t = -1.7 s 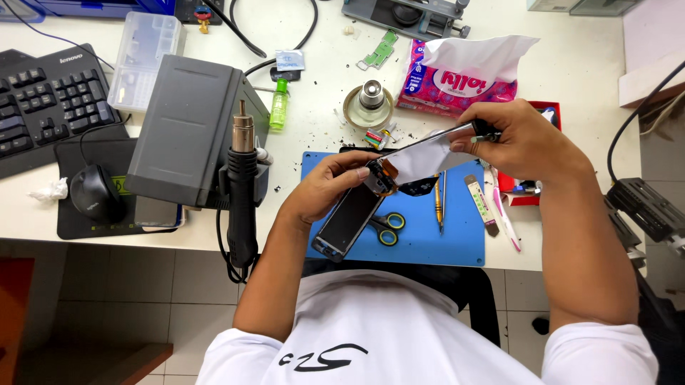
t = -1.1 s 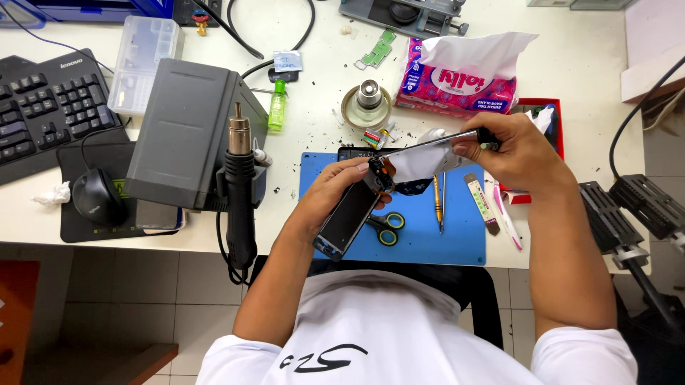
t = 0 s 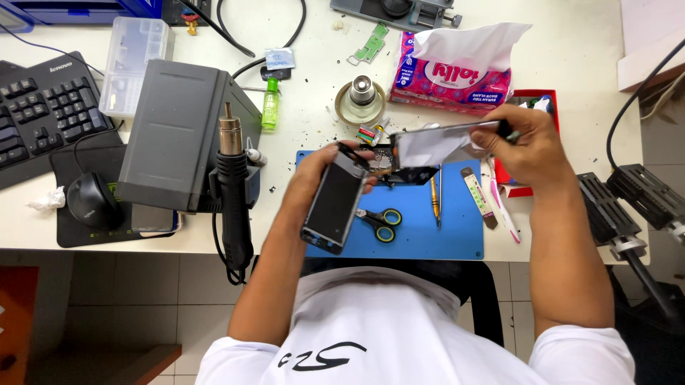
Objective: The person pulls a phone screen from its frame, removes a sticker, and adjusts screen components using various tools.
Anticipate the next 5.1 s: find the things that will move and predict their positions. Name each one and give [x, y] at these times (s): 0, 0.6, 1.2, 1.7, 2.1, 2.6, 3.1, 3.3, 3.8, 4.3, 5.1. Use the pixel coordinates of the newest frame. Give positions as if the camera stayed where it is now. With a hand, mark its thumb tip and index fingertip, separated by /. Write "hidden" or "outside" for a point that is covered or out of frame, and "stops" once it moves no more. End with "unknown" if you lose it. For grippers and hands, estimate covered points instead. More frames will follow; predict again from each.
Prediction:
phone screen with silver back: [444, 144] [445, 128] [436, 157] [433, 165] [430, 167] [417, 167] [416, 167] [412, 167] [402, 161] [385, 156] [382, 164]
black phone frame: [335, 200] [334, 175] [339, 168] [350, 176] [350, 205] [354, 206] [349, 205] [350, 211] [355, 203] [319, 193] [320, 194]
black sticker with white logo: [415, 175] [410, 142] [396, 184] [393, 193] [388, 195] [384, 191] [376, 186] [377, 192] [372, 192] [358, 190] [356, 203]
dark metal tweezers: [507, 138] [505, 161] [497, 177] [496, 178] [496, 183] [490, 179] [483, 177] [481, 175] [471, 172] [452, 160] [450, 162]
left hand: [337, 149]/[358, 147] [318, 139]/[324, 117] [307, 133]/[323, 110] [331, 138]/[338, 112] [360, 141]/[385, 135] [374, 150]/[386, 146] [380, 146]/[385, 149] [371, 147]/[375, 154] [364, 145]/[367, 154] [301, 162]/[281, 129] [305, 180]/[292, 153]
right hand: [473, 136]/[476, 131] [473, 140]/[481, 141] [457, 154]/[465, 157] [458, 161]/[464, 157] [459, 164]/[462, 160] [448, 167]/[445, 171] [451, 166]/[442, 178] [457, 159]/[445, 176] [425, 169]/[429, 170] [415, 160]/[416, 164] [410, 164]/[409, 159]

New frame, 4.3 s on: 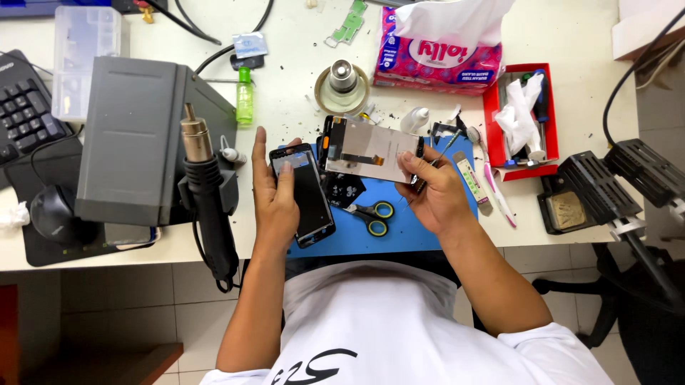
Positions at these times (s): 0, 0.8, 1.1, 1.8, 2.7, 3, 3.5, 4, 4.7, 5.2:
phone screen with silver back: [371, 151] [368, 159] [375, 185] [348, 188] [346, 195] [347, 196] [346, 200] stops
black phone frame: [303, 196] [305, 195] [287, 175] stops
black sticker with white logo: [345, 189] [344, 201] [387, 226] [379, 217] [374, 221] [372, 221] [369, 223] [371, 230] [360, 246] [357, 250]
dark metal tweezers: [442, 152] [440, 153] [432, 149] [425, 150] [386, 156] [384, 163] [388, 174] [395, 151] [406, 161] [397, 163]
left hand: [280, 164]/[255, 129] [287, 181]/[271, 153] [305, 170]/[305, 143] [340, 159]/[342, 167] [340, 175]/[344, 181] [340, 175]/[344, 179] [338, 177]/[342, 184] [338, 173]/[345, 176] [348, 170]/[356, 172] [352, 180]/[360, 180]
right hand: [403, 154]/[405, 157] [398, 157]/[397, 152] [394, 165]/[387, 139] [383, 159]/[381, 141] [372, 147]/[367, 155] [362, 154]/[358, 146] [362, 152]/[360, 159] [366, 152]/[363, 156] [387, 167]/[373, 170] [381, 173]/[378, 180]

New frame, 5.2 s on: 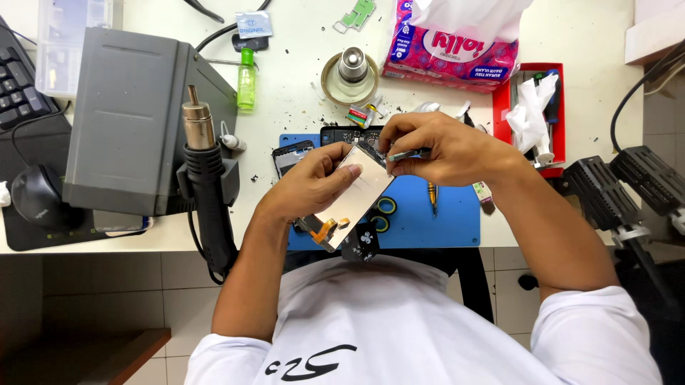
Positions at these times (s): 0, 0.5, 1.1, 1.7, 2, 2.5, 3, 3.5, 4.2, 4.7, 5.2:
phone screen with silver back: [351, 195] [349, 194] [355, 180] [352, 173] [349, 177] [358, 177] [363, 183] [368, 186] [346, 184] [334, 179] [339, 193]
black sticker with white logo: [361, 243] [364, 235] [384, 211] [376, 194] [376, 203] [386, 197] [385, 205] [386, 214] [374, 212] [364, 212] [358, 223]
dark metal tweezers: [407, 155] [396, 162] [420, 131] [394, 126] [370, 144] [373, 142] [433, 133] [452, 158] [430, 178] stops
scissors with black and yellow handles: [380, 213] [380, 213] [380, 213] [380, 213] [380, 213] [380, 213] [380, 213] [380, 213] [399, 200] [413, 190] [403, 171]
left hand: [358, 170]/[366, 171] [352, 164]/[359, 163] [347, 147]/[353, 153] [342, 152]/[346, 156] [339, 152]/[345, 154] [351, 150]/[361, 132] [360, 141]/[367, 142] [368, 146]/[373, 151] [340, 135]/[343, 138] [329, 134]/[336, 136] [348, 144]/[352, 147]
right hand: [390, 165]/[387, 172] [387, 158]/[385, 167] [391, 140]/[393, 133] [377, 130]/[377, 125] [378, 130]/[372, 137] [379, 130]/[372, 139] [383, 139]/[383, 144] [416, 184]/[413, 171] [385, 214]/[378, 197] [424, 207]/[419, 188] [411, 198]/[409, 170]

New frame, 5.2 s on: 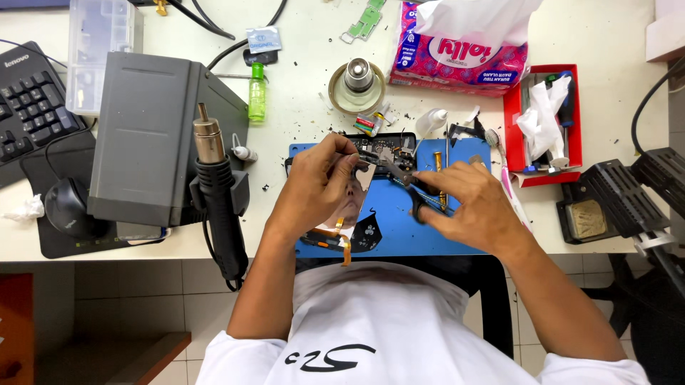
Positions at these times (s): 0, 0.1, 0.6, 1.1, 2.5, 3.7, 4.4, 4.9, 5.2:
phone screen with silver back: [346, 204] [347, 204] [351, 206] [353, 209] [354, 211] [360, 233] [378, 231] [375, 173] [377, 169]
black sticker with white logo: [365, 234] [365, 236] [363, 237] [363, 240] [372, 248] [365, 281] [380, 276] [417, 199] [421, 193]
scissors with black and yellow handles: [408, 183] [407, 181] [408, 185] [410, 188] [416, 188] [408, 216] [418, 210] stops
left hand: [354, 157]/[358, 159] [357, 160]/[361, 162] [358, 166]/[364, 167] [360, 166]/[367, 170] [360, 160]/[366, 163] [369, 190]/[383, 185] [390, 182]/[408, 168] [350, 130]/[358, 110] [346, 131]/[354, 110]
right hand: [419, 208]/[416, 180] [418, 207]/[418, 179] [423, 201]/[413, 176] [426, 199]/[416, 178] [431, 202]/[421, 180] [405, 221]/[404, 212] [427, 174]/[424, 177] [471, 149]/[475, 138] [423, 196]/[422, 187]

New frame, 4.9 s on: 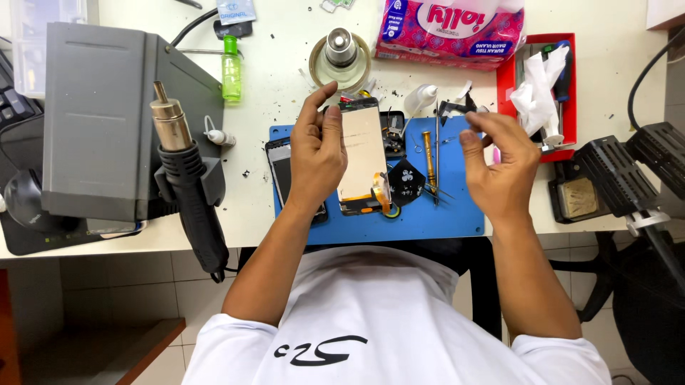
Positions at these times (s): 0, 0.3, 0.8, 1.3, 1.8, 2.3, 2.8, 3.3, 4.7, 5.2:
phone screen with silver back: [361, 155] [363, 151] [358, 142] [360, 132] [307, 143] [289, 142] [289, 100] [278, 84] [267, 93] [275, 100]
black sticker with white logo: [406, 182] [409, 175] [461, 138] stops
dark metal tweezers: [437, 192] [437, 192] [437, 192] [437, 192] [437, 192] [397, 172] [416, 178] [399, 157] [413, 137] [360, 119]
left hand: [332, 108]/[340, 85] [328, 109]/[336, 85] [319, 107]/[319, 80] [315, 125]/[285, 90] [305, 144]/[325, 113] [282, 133]/[297, 104] [284, 91]/[303, 66] [278, 73]/[298, 41] [281, 82]/[279, 45] [283, 90]/[268, 58]
right hand: [463, 127]/[467, 115] [412, 178]/[412, 168] [466, 132]/[471, 128] [389, 161]/[388, 154] [407, 160]/[411, 150] [410, 180]/[410, 175] [422, 167]/[415, 169] [403, 165]/[398, 161] [405, 129]/[397, 119] [364, 133]/[356, 128]

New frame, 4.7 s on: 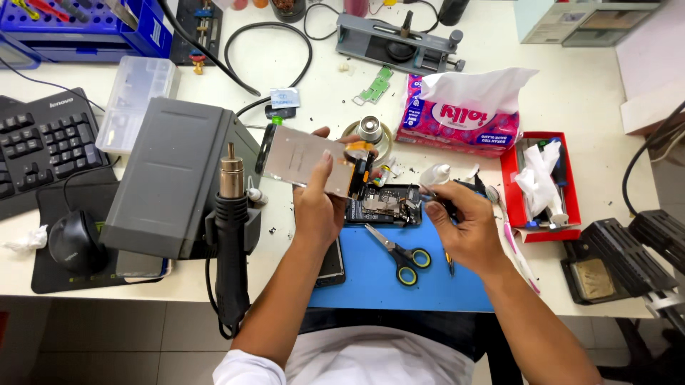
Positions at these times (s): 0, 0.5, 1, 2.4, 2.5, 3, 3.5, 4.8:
phone screen with silver back: [312, 163] [316, 169] [322, 171] [322, 168] stops
dark metal tweezers: [441, 202] [394, 194] [386, 192] [393, 184] stops
left hand: [326, 156]/[327, 129] [325, 162]/[316, 137] [329, 166]/[320, 140] [328, 160]/[338, 134] [330, 160]/[340, 134] [335, 160]/[344, 135] [338, 162]/[351, 138] [342, 161]/[356, 138]
right hand: [427, 200]/[421, 191] [390, 202]/[383, 197] [390, 207]/[379, 190] [392, 191]/[389, 168] [393, 191]/[392, 172] [400, 180]/[389, 177] [397, 187]/[390, 183] [396, 189]/[384, 188]

